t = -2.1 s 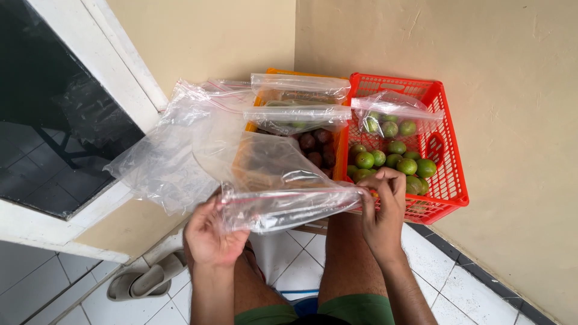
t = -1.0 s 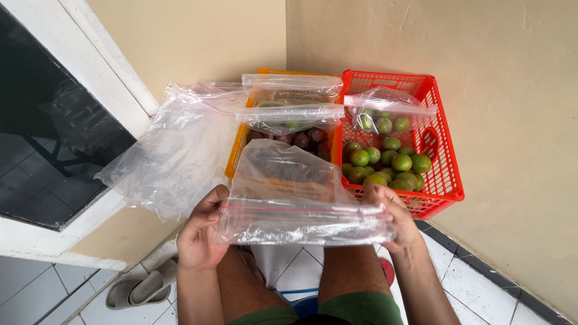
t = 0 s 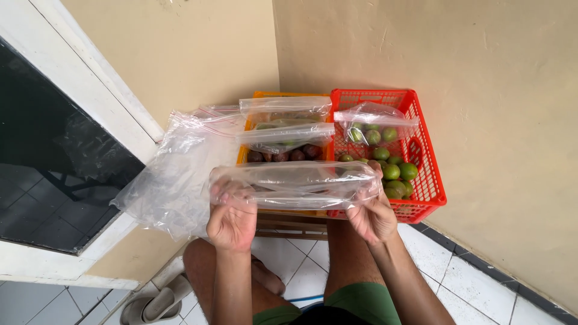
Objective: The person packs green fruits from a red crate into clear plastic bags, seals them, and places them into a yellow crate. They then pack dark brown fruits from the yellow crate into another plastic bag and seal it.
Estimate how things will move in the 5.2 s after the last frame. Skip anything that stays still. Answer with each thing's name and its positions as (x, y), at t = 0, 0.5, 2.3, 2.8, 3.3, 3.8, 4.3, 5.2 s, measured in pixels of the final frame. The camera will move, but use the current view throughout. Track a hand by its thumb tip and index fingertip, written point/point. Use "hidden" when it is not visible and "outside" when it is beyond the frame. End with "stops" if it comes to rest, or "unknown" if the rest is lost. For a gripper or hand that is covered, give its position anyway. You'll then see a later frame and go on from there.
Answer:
empty clear zip bag with red seal line: (294, 186) (307, 193) (295, 107) (301, 127) (296, 130) stops
left hand: (227, 194)/(214, 194) (244, 206)/(229, 179) (249, 148)/(245, 127) (261, 170)/(260, 167) (253, 168)/(257, 157) (258, 169)/(257, 156) (250, 157)/(258, 152) (245, 153)/(254, 151)
right hand: (363, 195)/(373, 175) (375, 217)/(389, 165) (343, 136)/(353, 111) (345, 154)/(338, 138) (340, 161)/(337, 135) (344, 159)/(344, 134) (341, 162)/(338, 137) (334, 165)/(343, 133)

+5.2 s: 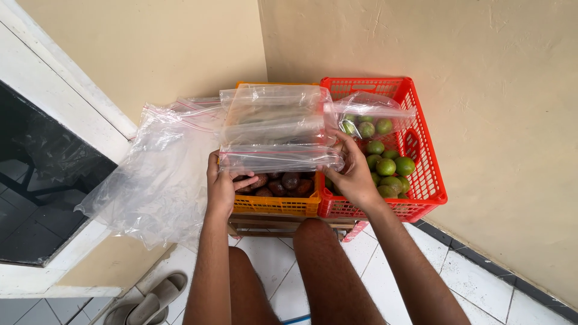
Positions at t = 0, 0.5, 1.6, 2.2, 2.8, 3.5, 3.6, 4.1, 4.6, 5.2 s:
empty clear zip bag with red seal line: (277, 130) (292, 132) (302, 126) (286, 126) (281, 119) (287, 121) (287, 121) (291, 123) stops
left hand: (221, 157)/(232, 153) (239, 169)/(240, 155) (249, 161)/(245, 148) (232, 155)/(229, 154) (229, 153)/(225, 153) (230, 151)/(228, 152) (229, 151)/(228, 152) (233, 152)/(231, 152) (231, 152)/(229, 152) (242, 154)/(237, 154)
right hand: (321, 168)/(329, 132) (346, 164)/(338, 135) (361, 145)/(357, 137) (340, 164)/(331, 144) (341, 154)/(353, 147) (350, 151)/(341, 139) (350, 148)/(343, 137) (352, 156)/(342, 140) (352, 158)/(341, 139) (351, 154)/(348, 146)

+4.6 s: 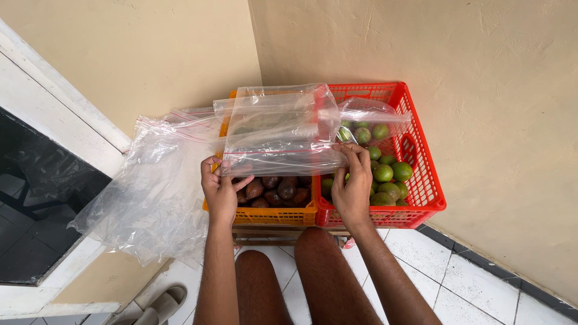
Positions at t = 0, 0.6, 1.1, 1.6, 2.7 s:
empty clear zip bag with red seal line: (283, 132) (285, 131) (283, 153) (288, 161) (285, 199)
left hand: (223, 163)/(222, 163) (235, 165)/(229, 165) (232, 169)/(238, 166) (257, 194)/(243, 167) (212, 201)/(219, 199)
right hand: (346, 166)/(334, 147) (346, 162)/(342, 153) (343, 153)/(337, 153) (336, 172)/(333, 147) (349, 186)/(344, 173)

